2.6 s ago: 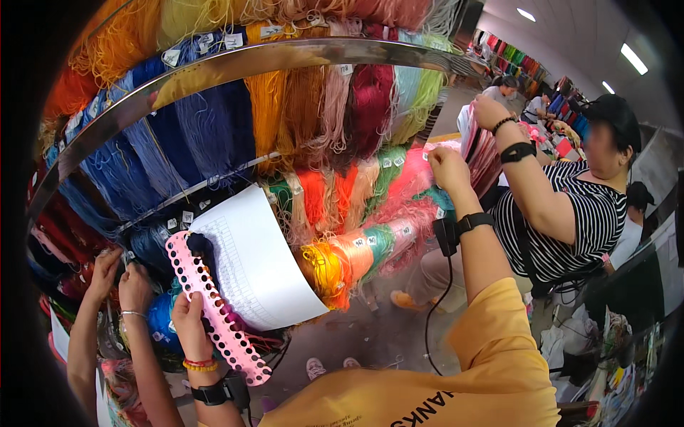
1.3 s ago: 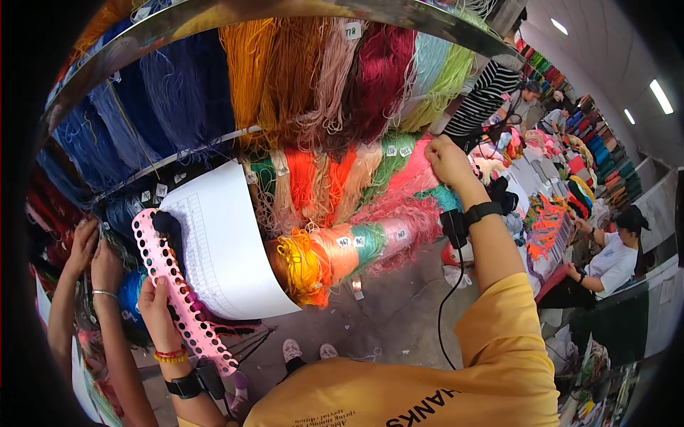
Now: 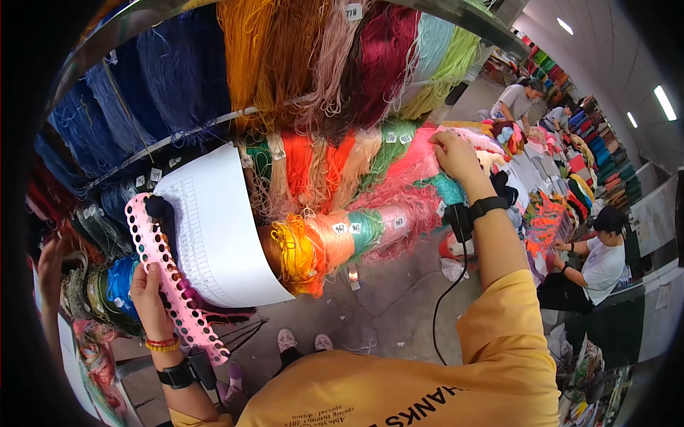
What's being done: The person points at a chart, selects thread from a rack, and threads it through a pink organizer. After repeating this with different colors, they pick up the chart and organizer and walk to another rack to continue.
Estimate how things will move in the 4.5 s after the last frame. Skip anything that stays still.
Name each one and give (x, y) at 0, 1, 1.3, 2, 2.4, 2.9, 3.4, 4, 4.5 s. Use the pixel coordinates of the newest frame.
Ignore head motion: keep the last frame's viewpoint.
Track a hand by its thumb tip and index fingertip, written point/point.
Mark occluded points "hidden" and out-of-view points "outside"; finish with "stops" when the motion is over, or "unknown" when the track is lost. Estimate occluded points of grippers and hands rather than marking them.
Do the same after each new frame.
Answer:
pink perforated thread organizer: (171, 283) (170, 284) (170, 284) (169, 284) (169, 284) (172, 284) (180, 275) (188, 285) (181, 280)
pink thread strand: hidden hidden hidden hidden hidden (503, 151) (381, 185) (237, 234) (232, 227)
right hand: (435, 146)/(436, 142) (440, 147)/(441, 145) (441, 143)/(442, 144) (438, 141)/(440, 141) (444, 140)/(446, 142) (588, 154)/(582, 159) (629, 230)/(626, 226) (160, 213)/(158, 209) (153, 210)/(155, 209)

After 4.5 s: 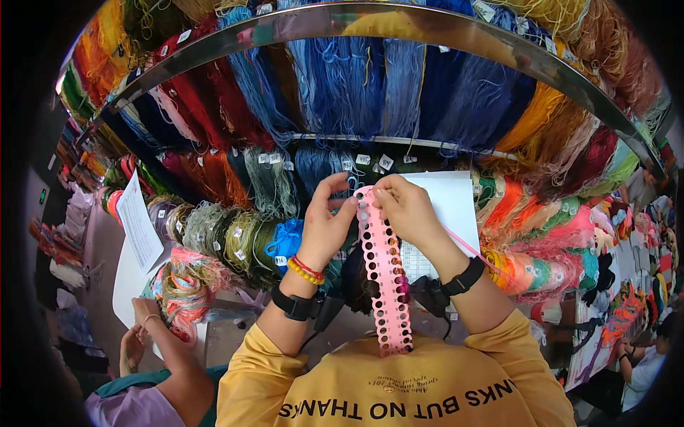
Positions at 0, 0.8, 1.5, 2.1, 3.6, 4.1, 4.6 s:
pink perforated thread organizer: (384, 267) (384, 266) (385, 265) (385, 265) (377, 266) (344, 270) (313, 286)
white paper color chart: (430, 222) (430, 222) (430, 222) (430, 222) (430, 222) (421, 236) (417, 246)
pink thread strand: (460, 241) (404, 219) (350, 198) (345, 209) (284, 253) (257, 272) (244, 300)
left hand: (355, 200)/(349, 183) (354, 195)/(362, 189) (327, 200)/(331, 202) (318, 227)/(332, 222) (365, 266)/(364, 259) (329, 260)/(331, 256) (288, 266)/(294, 268)
right hand: (378, 193)/(377, 192) (373, 193)/(380, 191) (381, 198)/(386, 192) (395, 194)/(399, 196) (411, 199)/(416, 178) (461, 217)/(464, 201) (464, 213)/(464, 209)

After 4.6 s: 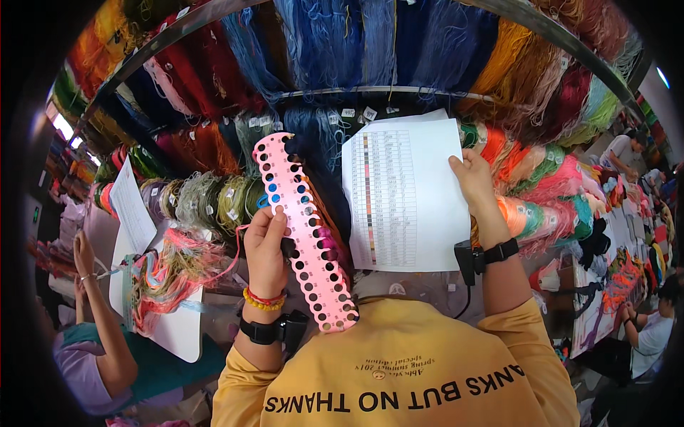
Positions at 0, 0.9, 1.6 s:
pink perforated thread organizer: (305, 233) (271, 246) (230, 255)
left hand: (279, 213)/(285, 215) (245, 223)/(251, 229) (197, 230)/(206, 236)

